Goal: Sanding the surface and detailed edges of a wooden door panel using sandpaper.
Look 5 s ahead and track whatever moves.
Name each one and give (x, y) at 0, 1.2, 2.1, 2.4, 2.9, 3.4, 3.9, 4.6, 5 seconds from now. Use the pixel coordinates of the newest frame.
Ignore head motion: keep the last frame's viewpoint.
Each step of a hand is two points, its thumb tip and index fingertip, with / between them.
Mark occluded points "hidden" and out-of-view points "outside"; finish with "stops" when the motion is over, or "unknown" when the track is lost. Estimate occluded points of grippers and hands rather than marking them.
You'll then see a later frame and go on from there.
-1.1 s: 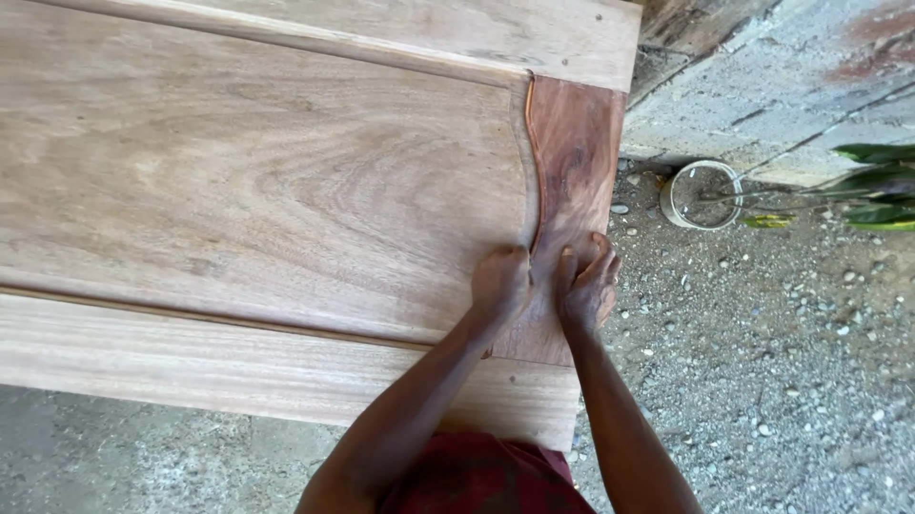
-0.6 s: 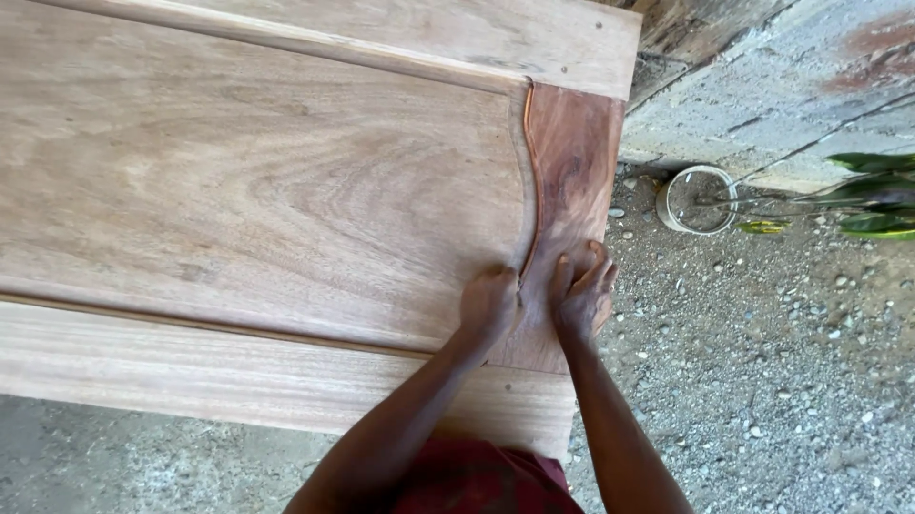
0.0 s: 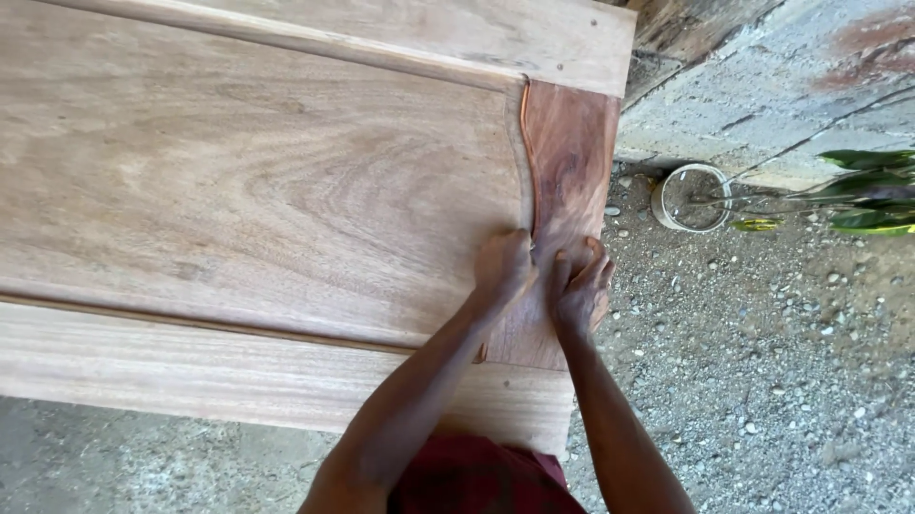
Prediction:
small folded piece of sandpaper: (530, 243) (502, 294) (506, 284) (506, 292) (501, 302) (477, 357) (483, 343) (488, 334) (490, 331)
left hand: (528, 257)/(525, 249) (502, 308)/(500, 296) (501, 300)/(500, 292) (497, 304)/(499, 294) (497, 314)/(493, 309) (477, 368)/(471, 356) (488, 355)/(480, 342) (483, 346)/(485, 329) (490, 338)/(489, 327)
right hand: (564, 252)/(596, 237) (566, 246)/(597, 232) (560, 308)/(599, 294) (563, 334)/(569, 335) (565, 344)/(574, 335) (557, 358)/(575, 337) (558, 356)/(585, 322) (568, 316)/(605, 290) (569, 309)/(608, 284)

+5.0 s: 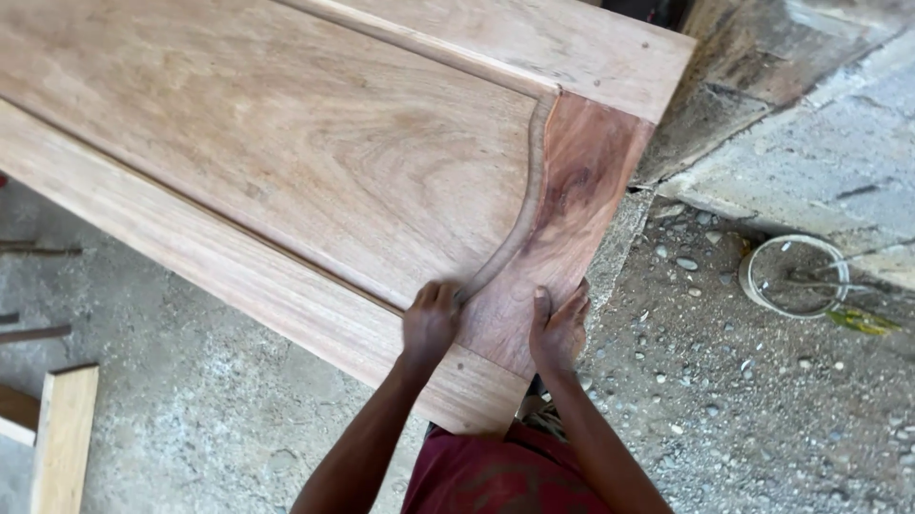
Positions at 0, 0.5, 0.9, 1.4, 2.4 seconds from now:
small folded piece of sandpaper: (456, 291) (452, 300) (442, 313) (459, 293) (467, 287)
right hand: (538, 290)/(590, 279) (555, 261)/(605, 251) (570, 212)/(613, 211) stops

